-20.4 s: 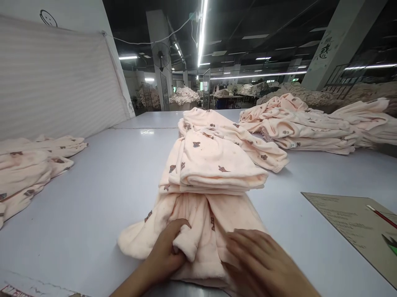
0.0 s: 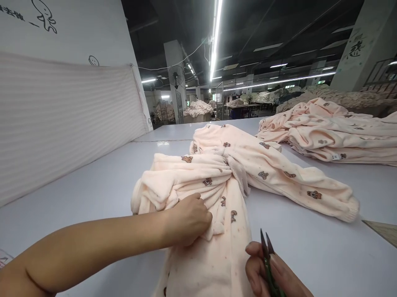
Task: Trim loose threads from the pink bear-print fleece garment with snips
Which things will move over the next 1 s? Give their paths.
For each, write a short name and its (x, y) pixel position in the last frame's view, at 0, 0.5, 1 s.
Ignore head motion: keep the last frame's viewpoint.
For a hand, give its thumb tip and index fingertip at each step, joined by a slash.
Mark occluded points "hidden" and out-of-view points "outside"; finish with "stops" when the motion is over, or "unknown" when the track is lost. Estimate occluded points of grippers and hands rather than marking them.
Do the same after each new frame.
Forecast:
pink bear-print fleece garment bundle: (202, 214) (196, 208) (196, 208)
left hand: (201, 224)/(201, 225) (201, 217)/(204, 215) (202, 218)/(206, 215)

